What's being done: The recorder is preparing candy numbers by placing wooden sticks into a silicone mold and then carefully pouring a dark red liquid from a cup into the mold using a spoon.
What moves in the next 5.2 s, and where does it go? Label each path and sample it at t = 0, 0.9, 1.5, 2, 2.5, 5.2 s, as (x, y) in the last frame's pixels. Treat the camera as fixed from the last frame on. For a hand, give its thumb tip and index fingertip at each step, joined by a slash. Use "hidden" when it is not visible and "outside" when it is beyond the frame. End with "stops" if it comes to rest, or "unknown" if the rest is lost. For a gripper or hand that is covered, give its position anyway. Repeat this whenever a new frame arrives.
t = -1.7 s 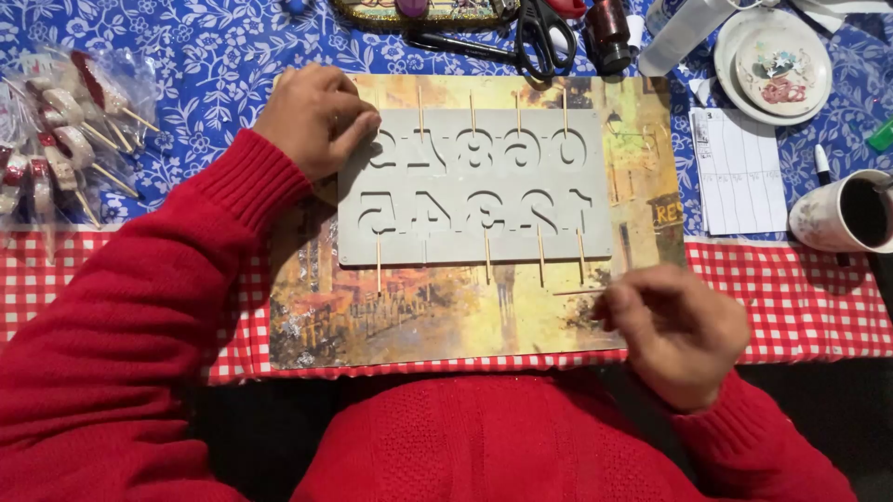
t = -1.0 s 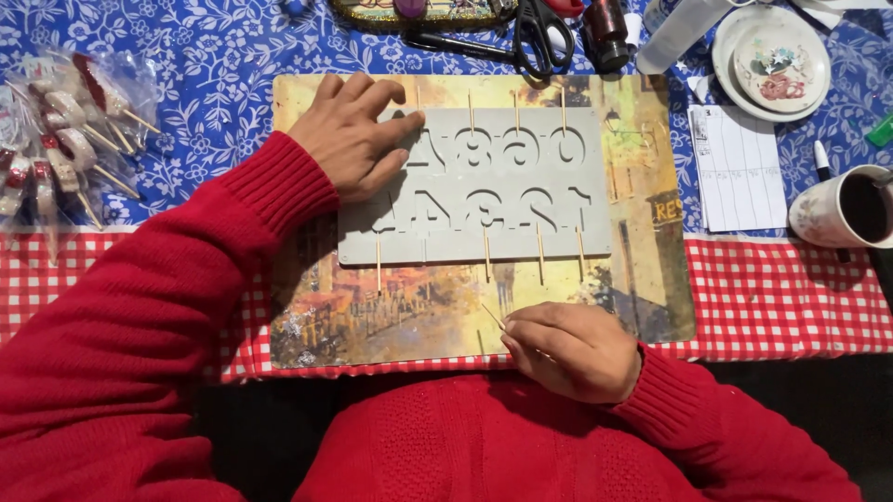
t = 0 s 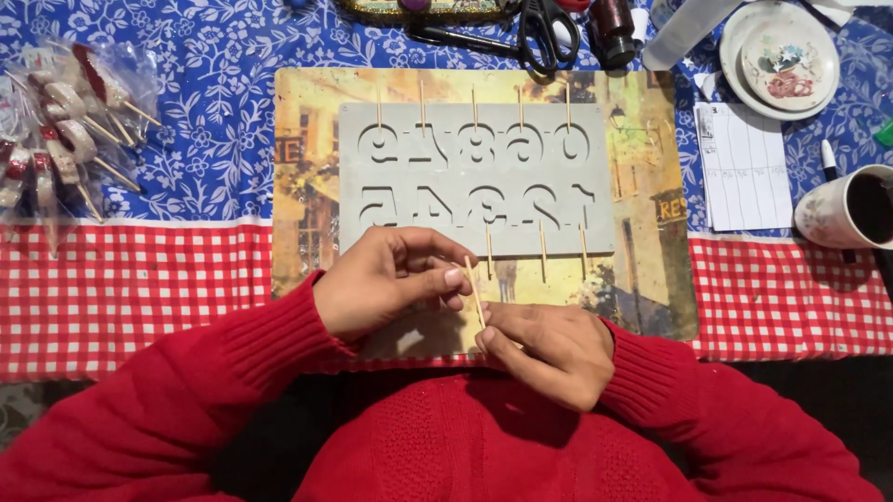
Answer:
thin wooden stick: (474, 291) (437, 264) (428, 254) (423, 250) (422, 247) (401, 246)
left hand: (457, 275)/(470, 269) (405, 229)/(404, 223) (408, 277)/(423, 250) (401, 275)/(418, 243) (399, 274)/(416, 240) (495, 287)/(479, 235)
right hand: (497, 351)/(489, 329) (437, 333)/(426, 294) (443, 309)/(418, 276) (435, 304)/(415, 272) (434, 303)/(415, 268) unknown

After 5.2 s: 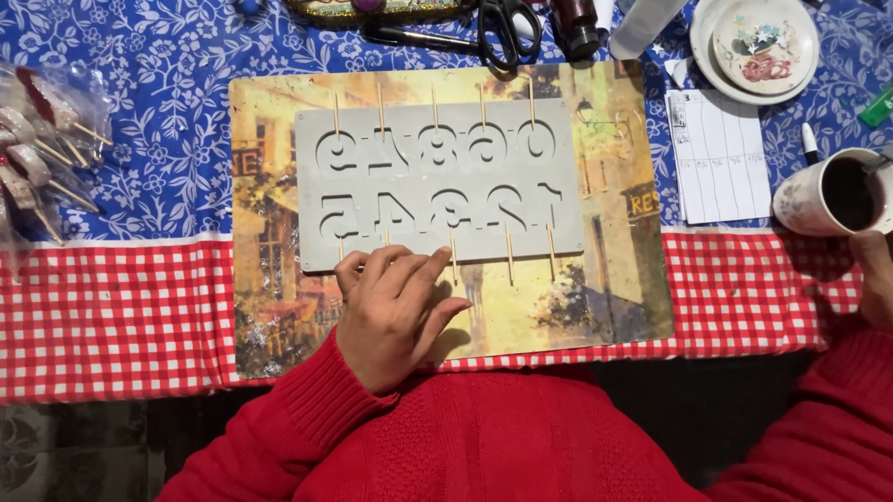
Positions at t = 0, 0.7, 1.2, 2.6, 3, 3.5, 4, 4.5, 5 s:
white cup: (832, 194) (831, 196) (808, 196) (369, 344) (387, 340) (402, 354) (413, 359) (415, 313) (423, 255)
metal spoon with gray handle: (880, 163) (875, 163) (861, 123) (252, 284) (269, 289) (282, 319) (288, 342) (291, 316) (308, 283)
left hand: (464, 301)/(444, 248) (457, 300)/(442, 253) (438, 323)/(427, 276) (354, 252)/(423, 162) (376, 246)/(438, 179) (409, 246)/(461, 230) (425, 255)/(455, 250) (422, 212)/(450, 200) (398, 187)/(409, 188)

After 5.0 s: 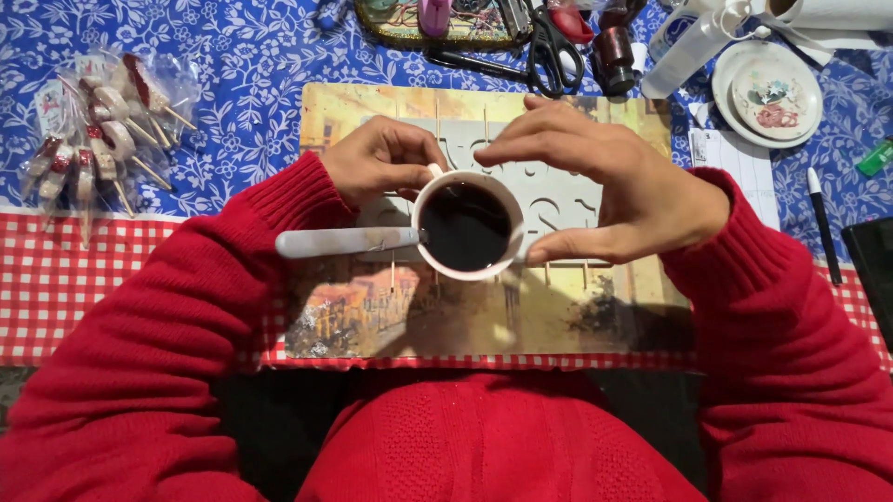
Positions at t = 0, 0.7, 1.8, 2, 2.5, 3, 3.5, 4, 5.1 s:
white cup: (467, 226) (452, 170) (463, 167) (465, 172) (469, 197) (449, 178) (427, 153) (428, 154) (445, 168)
metal spoon with gray handle: (366, 240) (385, 238) (574, 143) (568, 147) (572, 157) (631, 143) (615, 145) (621, 142) (649, 130)
left hand: (434, 178)/(443, 180) (400, 152)/(407, 150) (399, 158)/(407, 149) (399, 161)/(407, 152) (405, 185)/(414, 179) (386, 170)/(395, 161) (362, 150)/(367, 140) (364, 148)/(370, 138) (384, 164)/(390, 155)
right hand: (536, 278)/(484, 162) (396, 251)/(385, 207) (641, 111)/(617, 115) (646, 112)/(615, 114) (652, 121)/(623, 124) (720, 107)/(687, 122) (680, 119)/(661, 123) (681, 119)/(665, 120) (734, 104)/(698, 115)

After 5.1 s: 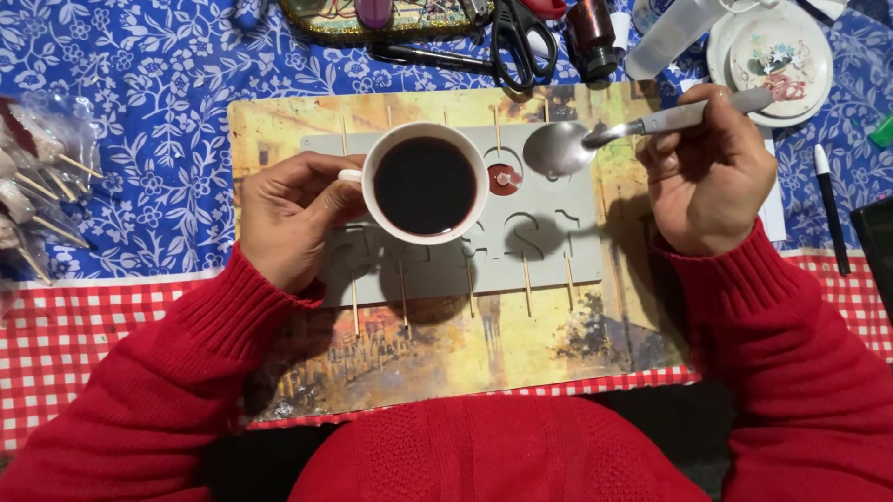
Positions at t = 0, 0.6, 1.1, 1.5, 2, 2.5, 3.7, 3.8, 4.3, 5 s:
white cup: (424, 183) (455, 203) (455, 202) (451, 201) (446, 197) (433, 190) (430, 187) (430, 187) (431, 187) (442, 194)
metal spoon with gray handle: (642, 125) (565, 160) (555, 162) (586, 157) (627, 146) (625, 127) (609, 127) (607, 130) (600, 150) (587, 149)
left hand: (358, 184)/(363, 173) (388, 199)/(397, 186) (387, 200)/(397, 186) (384, 199)/(392, 187) (377, 196)/(386, 186) (364, 191)/(371, 179) (363, 187)/(367, 177) (364, 187)/(368, 176) (363, 187)/(370, 175) (373, 192)/(382, 183)
right hand: (734, 95)/(695, 109) (634, 127)/(608, 129) (637, 115)/(602, 123) (670, 114)/(639, 128) (717, 110)/(682, 127) (700, 96)/(675, 103) (665, 105)/(650, 107) (655, 113)/(644, 113) (629, 148)/(629, 135) (684, 107)/(648, 127)

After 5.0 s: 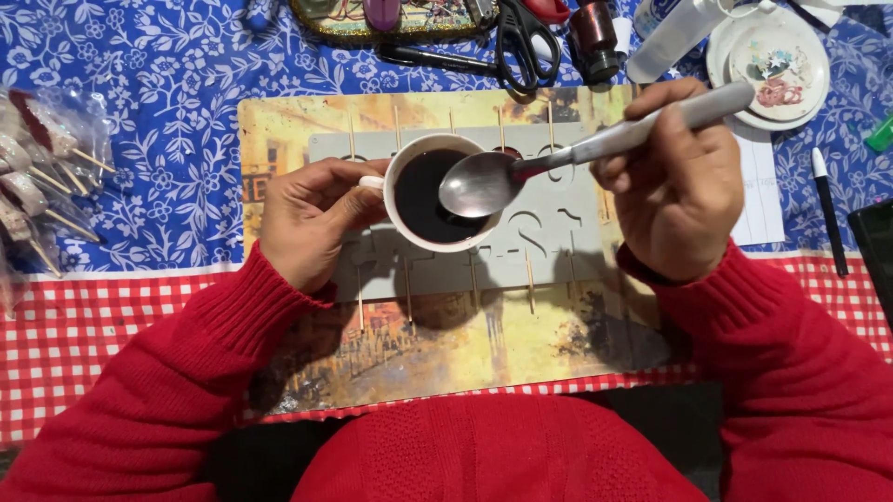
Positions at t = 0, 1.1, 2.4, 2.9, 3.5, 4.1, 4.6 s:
metal spoon with gray handle: (590, 148) (596, 154) (614, 120) (614, 125) (621, 135) (615, 152) (638, 134)
right hand: (689, 106)/(652, 126) (685, 113)/(651, 127) (679, 94)/(657, 100) (678, 96)/(658, 104) (682, 107)/(661, 111) (665, 137)/(653, 135) (733, 91)/(694, 112)

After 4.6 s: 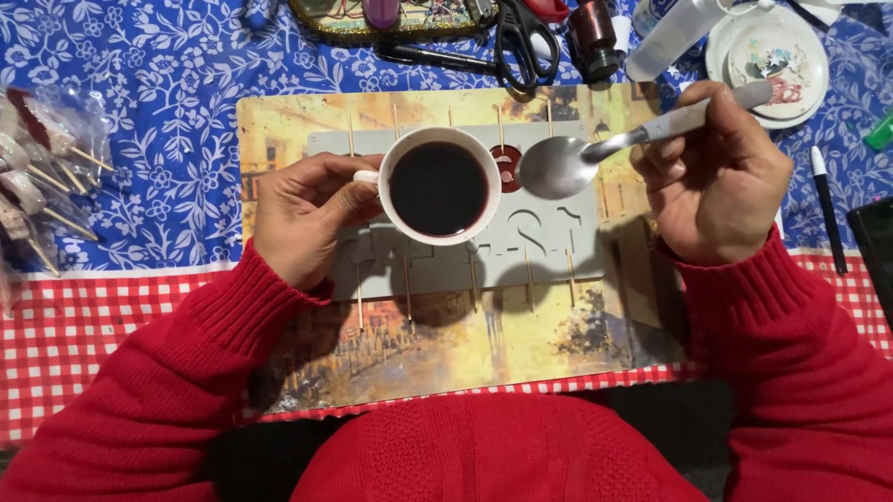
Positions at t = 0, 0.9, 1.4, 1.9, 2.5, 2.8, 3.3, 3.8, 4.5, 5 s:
metal spoon with gray handle: (639, 134) (563, 158) (601, 154) (645, 151) (657, 149) (661, 145) (665, 144) (680, 131) (567, 164) (553, 163)
left hand: (370, 185)/(378, 175) (384, 188)/(392, 177) (383, 188)/(390, 177) (378, 188)/(386, 179) (374, 183)/(380, 173) (372, 182)/(380, 174) (371, 182)/(380, 174) (376, 185)/(382, 173) (389, 191)/(397, 177) (388, 191)/(396, 177)
right hand: (734, 92)/(695, 113) (645, 115)/(611, 123) (686, 116)/(651, 131) (731, 122)/(695, 134) (726, 127)/(702, 133) (727, 123)/(706, 129) (719, 121)/(701, 130) (755, 111)/(726, 123) (639, 132)/(615, 132) (630, 124)/(594, 133)

